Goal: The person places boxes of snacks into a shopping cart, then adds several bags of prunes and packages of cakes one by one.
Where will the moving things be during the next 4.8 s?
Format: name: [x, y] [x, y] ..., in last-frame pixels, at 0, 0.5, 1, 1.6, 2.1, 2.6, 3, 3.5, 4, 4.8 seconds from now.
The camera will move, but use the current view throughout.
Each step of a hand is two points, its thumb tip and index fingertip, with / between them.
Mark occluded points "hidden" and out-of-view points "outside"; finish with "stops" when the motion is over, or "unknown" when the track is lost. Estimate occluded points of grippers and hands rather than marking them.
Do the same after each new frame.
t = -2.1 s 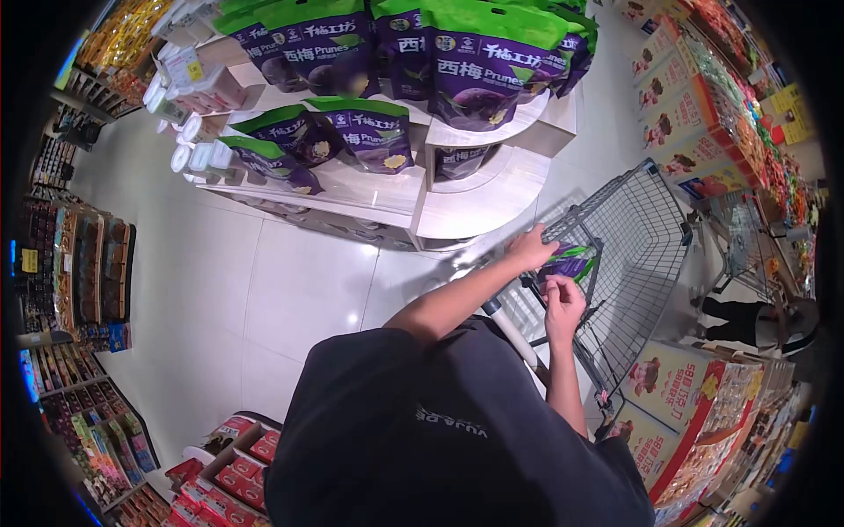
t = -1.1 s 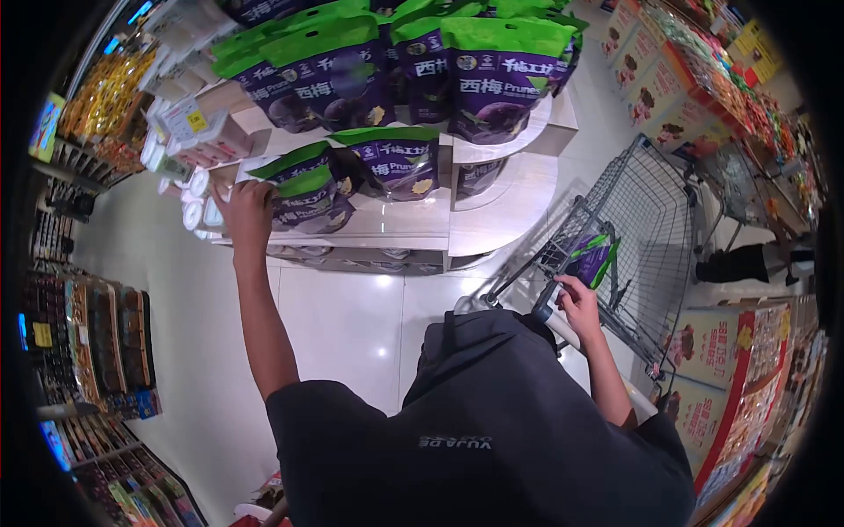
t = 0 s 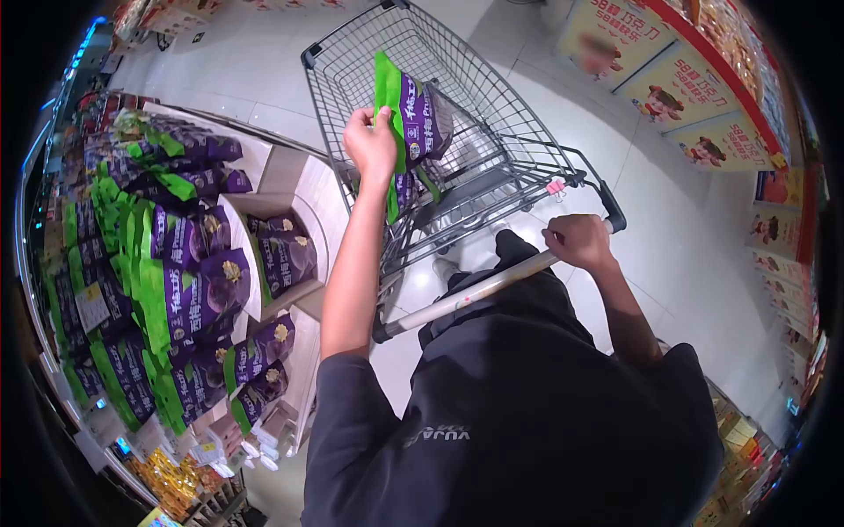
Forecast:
metal shopping cart: [442, 158] [481, 121] [464, 137] [392, 224] [379, 301] [402, 371] [404, 411] [349, 444] [333, 431] [384, 424]
purple and green prune bag: [400, 198] [400, 198] [392, 171] [389, 331] stops
purple and green prune bag: [414, 119] [425, 166] [436, 322] stops
purple and green prune bag: [261, 393] [261, 393] [261, 393] [261, 393] [261, 393] [261, 393] [261, 393] [261, 393] [261, 408] [418, 386]
left hand: [383, 111]/[378, 117] [423, 162]/[418, 165] [440, 176]/[438, 183] [365, 320]/[363, 320] [355, 363]/[355, 360] [351, 401]/[351, 395] [354, 431]/[355, 426] [367, 456]/[368, 453] [369, 463]/[369, 460] [371, 456]/[366, 454]
right hand: [549, 234]/[559, 237] [552, 224]/[560, 228] [549, 219]/[558, 221] [526, 285]/[535, 284] [510, 340]/[519, 342] [497, 389]/[509, 392] [486, 429]/[492, 428] [281, 471]/[270, 463] [238, 437]/[238, 434] [399, 445]/[393, 442]

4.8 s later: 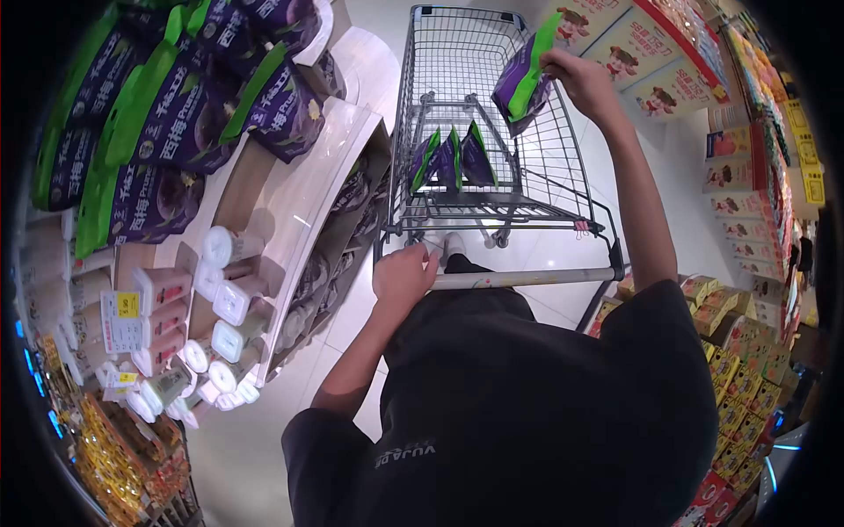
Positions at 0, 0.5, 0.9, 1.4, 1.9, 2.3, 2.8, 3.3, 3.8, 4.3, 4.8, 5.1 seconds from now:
metal shopping cart: [481, 145] [497, 135] [494, 127] [471, 119] [421, 118] [425, 138] [469, 113] [492, 107] [489, 99] [475, 86] [458, 90] [468, 94]
purple and green prune bag: [423, 162] [423, 162] [423, 162] [423, 162] [423, 162] [423, 162] [423, 162] [423, 162] [424, 141] [422, 134] [408, 55] [408, 55]
purple and green prune bag: [525, 79] [515, 159] [508, 164] [502, 154] [505, 140] stops
purple and green prune bag: [280, 105] [280, 105] [280, 105] [280, 105] [276, 118] [338, 103] [522, 56] [530, 146] [532, 126] stops
left hand: [436, 256]/[423, 263] [425, 250]/[414, 260] [425, 245]/[415, 257] [425, 238]/[414, 250] [428, 236]/[416, 238] [427, 235]/[416, 240] [426, 226]/[410, 237] [426, 215]/[416, 228] [432, 208]/[422, 221] [435, 208]/[422, 221] [437, 210]/[425, 220] [470, 222]/[451, 224]
right hand: [547, 71]/[543, 63] [531, 152]/[530, 153] [517, 162]/[516, 158] [492, 127]/[496, 124] [244, 95]/[263, 92] [353, 48]/[346, 49] [539, 60]/[534, 58] [537, 148]/[536, 149] [422, 127]/[434, 143] [432, 136]/[438, 138] [552, 104]/[555, 109] [545, 211]/[559, 232]

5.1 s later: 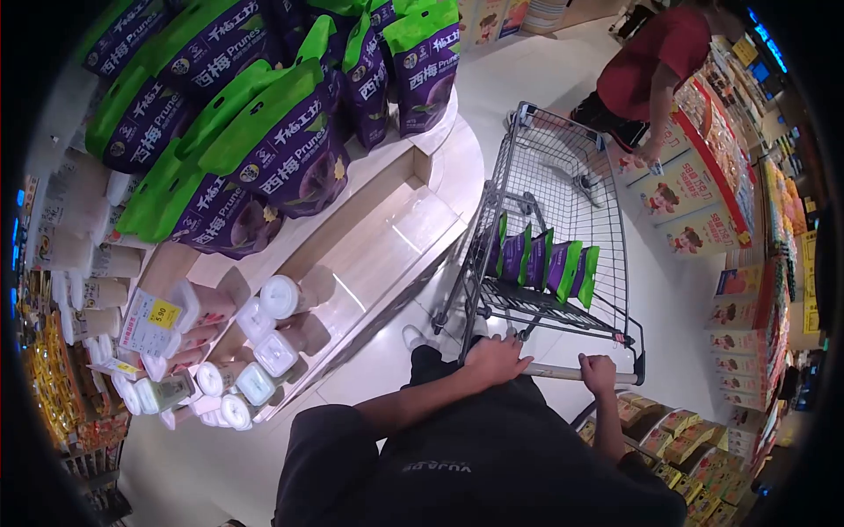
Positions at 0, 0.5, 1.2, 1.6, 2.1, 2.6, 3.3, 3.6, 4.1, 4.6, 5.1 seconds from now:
metal shopping cart: [554, 240] [578, 234] [629, 192] [622, 160] [596, 108] [581, 74] [566, 37] [551, 23] [499, 11] [473, 4] outside
purple and green prune bag: hidden hidden hidden hidden hidden hidden [385, 36] [385, 36] [385, 36] [397, 27] outside
left hand: [527, 358]/[508, 353] [551, 338]/[534, 334] [595, 232]/[567, 243] [599, 203]/[573, 208] [600, 155]/[580, 164] [592, 119]/[576, 130] [576, 70]/[564, 80] [562, 53]/[557, 58] [452, 14]/[430, 23] [415, 12]/[408, 17] outside
right hand: [581, 355]/[585, 373] [601, 338]/[602, 349] [641, 242]/[639, 250] [640, 209]/[639, 216] [632, 162]/[634, 171] [624, 124]/[626, 132] [600, 68]/[601, 74] [582, 49]/[584, 56] [545, 27]/[550, 34] [527, 21]/[531, 26] outside

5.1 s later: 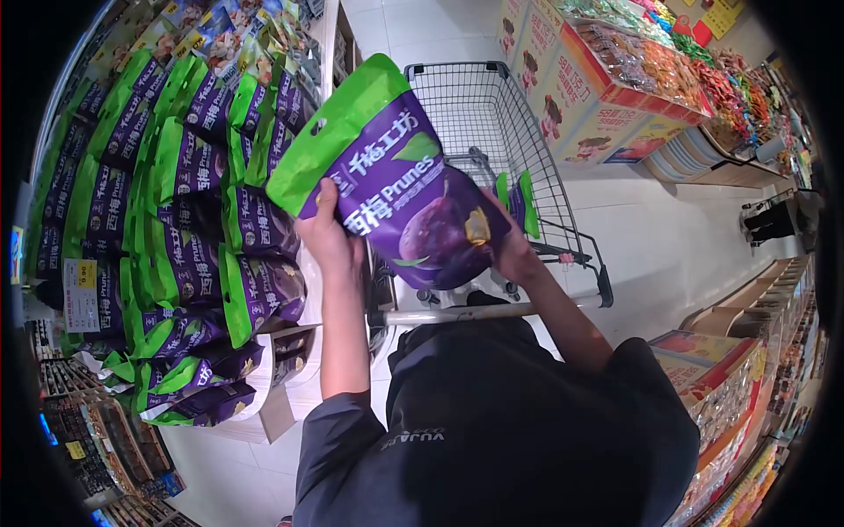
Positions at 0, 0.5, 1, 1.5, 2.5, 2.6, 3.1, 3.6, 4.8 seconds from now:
metal shopping cart: [481, 178] [481, 178] [439, 194] [433, 186] [439, 179] [440, 175] [448, 176] [448, 176] [432, 181]
purple and green prune bag: [393, 182] [440, 174] [467, 162] [424, 208] [394, 207] stops
purple and green prune bag: [277, 148] [277, 148] [277, 148] [277, 148] [277, 148] [277, 148] [271, 174] [372, 175] [459, 112]
left hand: [322, 181]/[316, 170] [430, 181]/[426, 172] [440, 300]/[421, 280] [448, 304]/[431, 293] [449, 291]/[438, 307] [449, 290]/[439, 302] [336, 257]/[299, 247] [354, 208]/[349, 203] [440, 261]/[435, 242]
right hand: [518, 243]/[485, 197] [507, 204]/[503, 188] [492, 163]/[507, 142] [410, 194]/[423, 175] [345, 168]/[344, 147] [308, 161]/[292, 136] [264, 155]/[263, 146] [410, 198]/[431, 155] [485, 126]/[507, 114]

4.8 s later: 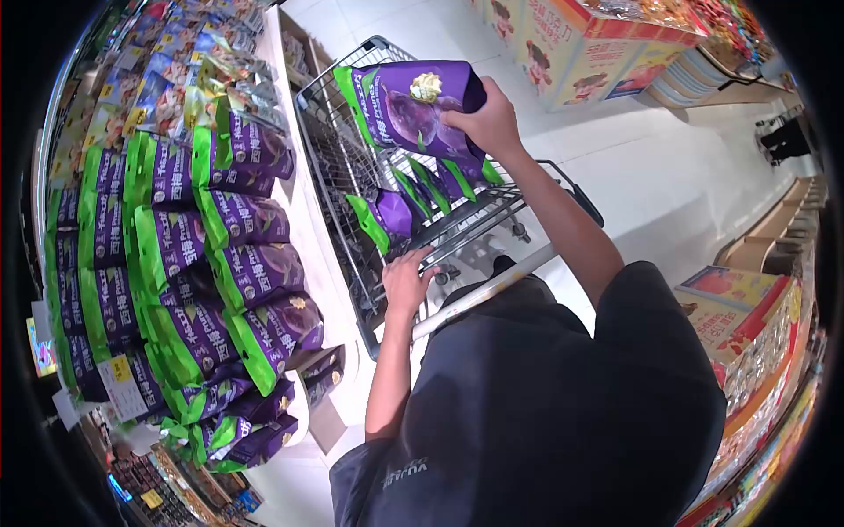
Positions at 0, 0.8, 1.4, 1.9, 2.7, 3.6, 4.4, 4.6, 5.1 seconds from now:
metal shopping cart: [415, 178] [410, 176] [397, 178] [393, 175] [394, 170] [401, 210] [414, 181] [411, 170] [401, 138]
purple and green prune bag: [411, 108] [431, 186] [432, 189] [429, 183] stops
purple and green prune bag: [256, 140] [256, 140] [256, 140] [256, 140] [246, 152] [390, 170] [473, 119] [475, 154] [467, 118]
left hand: [437, 270]/[428, 250] [439, 270]/[432, 251] [439, 274]/[428, 253] [340, 209]/[333, 204] [224, 167]/[222, 150] [349, 188]/[347, 169] [436, 269]/[441, 245] [436, 264]/[442, 243] [445, 241]/[443, 219]
right hand: [444, 119]/[469, 94] [416, 188]/[426, 159] [419, 188]/[426, 161] [436, 215]/[445, 201] [440, 210]/[441, 204] [460, 245]/[451, 220] [493, 153]/[529, 123] [483, 169]/[505, 139] [467, 122]/[484, 103]

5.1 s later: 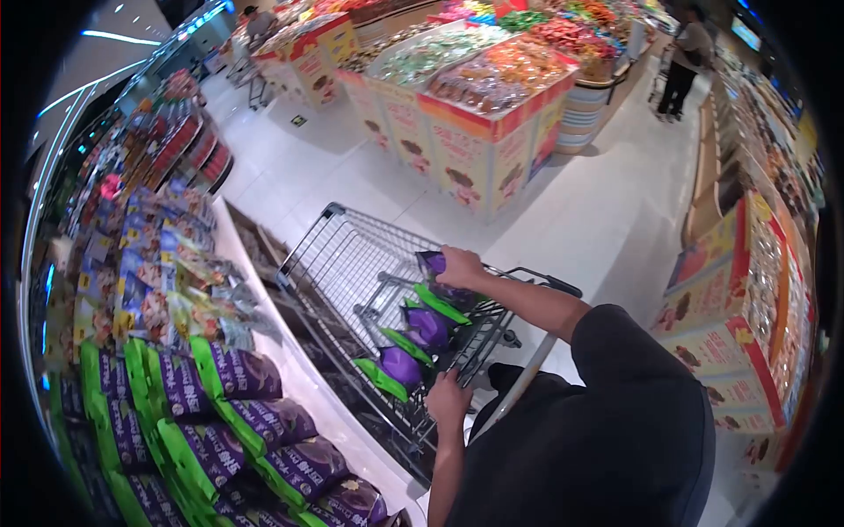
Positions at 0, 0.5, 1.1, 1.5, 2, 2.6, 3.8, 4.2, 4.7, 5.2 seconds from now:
metal shopping cart: [396, 316] [366, 277] [338, 250] [315, 229] [290, 203] [279, 162] [242, 165] [237, 153] [231, 142] [220, 140]
purple and green prune bag: [438, 274] [421, 263] [392, 241] [359, 216] stops
left hand: [467, 386]/[457, 369] [432, 353]/[422, 341] [388, 313]/[380, 311] [355, 278]/[349, 277] [325, 236]/[321, 235] [300, 201]/[298, 199] [265, 184]/[266, 183] [258, 167]/[258, 167] [244, 164]/[242, 167] [232, 157]/[231, 159]
right hand: [441, 278]/[447, 255] [421, 275]/[424, 249] [392, 241]/[395, 223] [386, 219]/[393, 219] [350, 186]/[363, 187] [319, 157]/[331, 160] [281, 167]/[276, 165] [273, 152]/[270, 152] [262, 141]/[259, 142] [249, 136]/[247, 138]

